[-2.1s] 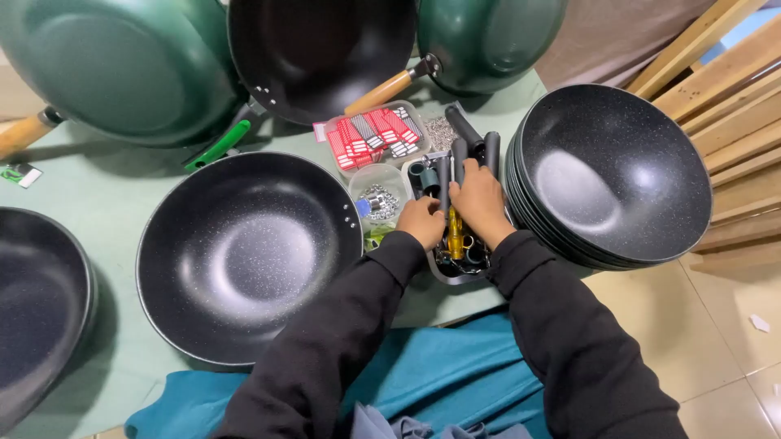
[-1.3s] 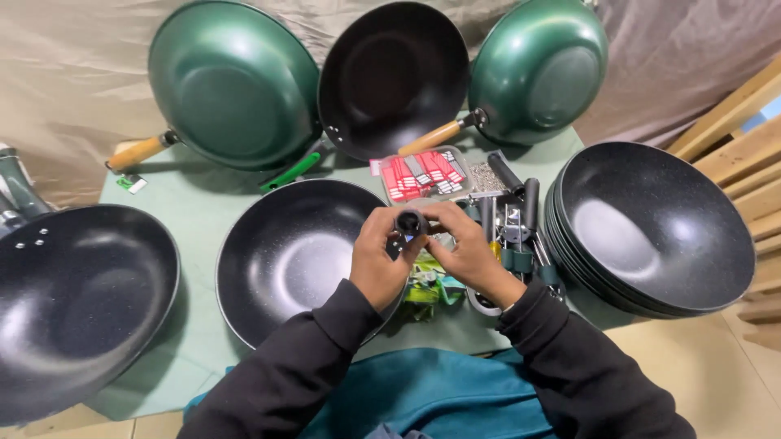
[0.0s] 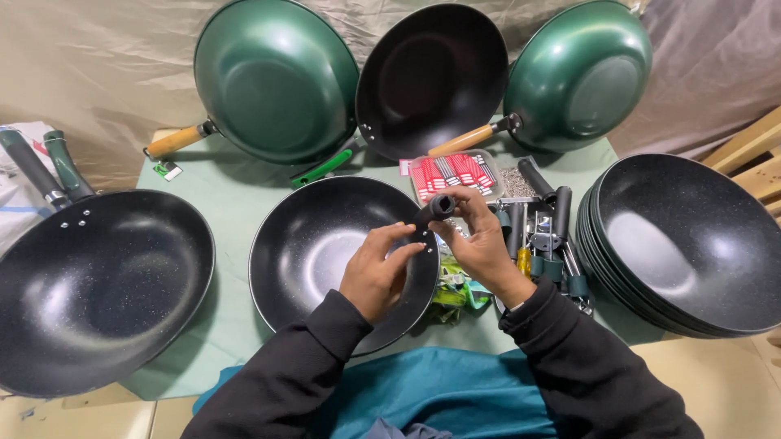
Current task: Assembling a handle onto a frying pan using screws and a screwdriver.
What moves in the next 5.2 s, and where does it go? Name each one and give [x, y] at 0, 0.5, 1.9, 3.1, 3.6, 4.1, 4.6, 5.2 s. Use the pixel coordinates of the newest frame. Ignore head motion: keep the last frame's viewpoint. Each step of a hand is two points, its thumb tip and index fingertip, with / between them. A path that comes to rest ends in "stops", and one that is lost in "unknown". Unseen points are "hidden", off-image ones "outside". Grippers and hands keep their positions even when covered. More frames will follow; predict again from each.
dark grey cylindrical pan handle: [426, 219] [475, 214] [476, 242] [477, 244] [477, 242] [476, 243] [475, 243] [484, 234]
left hand: [402, 252]/[421, 245] [417, 309]/[414, 277] [407, 327]/[418, 288] [408, 327]/[417, 287] [408, 328]/[417, 288] [409, 326]/[417, 289] [408, 326]/[416, 289] [416, 324]/[414, 289]
right hand: [426, 225]/[436, 193] [467, 225]/[460, 201] [464, 260]/[462, 248] [464, 257]/[463, 247] [465, 256]/[463, 242] [464, 256]/[463, 242] [461, 256]/[462, 244] [465, 240]/[471, 230]

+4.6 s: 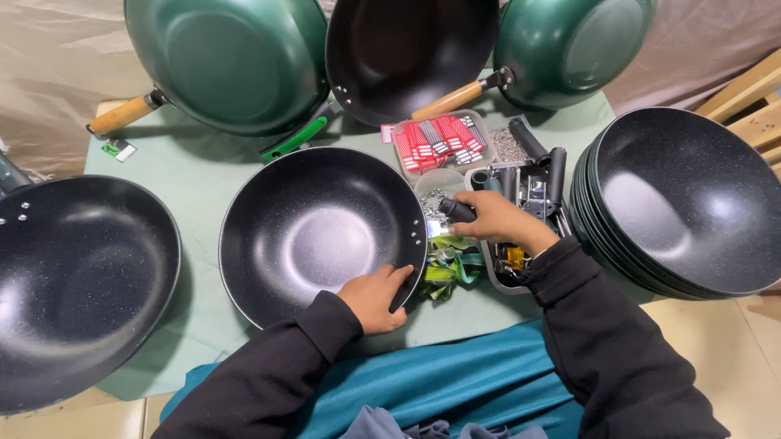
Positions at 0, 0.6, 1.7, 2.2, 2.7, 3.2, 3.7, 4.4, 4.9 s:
dark grey cylindrical pan handle: [469, 215] [479, 206] [504, 212] [483, 230] [478, 229] [479, 226] [479, 227] [479, 231] [479, 234]
left hand: [400, 307]/[407, 267] [409, 305]/[405, 267] [437, 238]/[440, 219] [440, 238]/[441, 217] [441, 238]/[439, 220] [441, 239]/[440, 222] stops
right hand: [455, 231]/[455, 216] [459, 213]/[465, 201] [484, 227]/[481, 199] [474, 243]/[467, 219] [474, 242]/[462, 219] [475, 241]/[464, 217] [477, 240]/[464, 219] [477, 243]/[464, 221] [477, 248]/[468, 225]

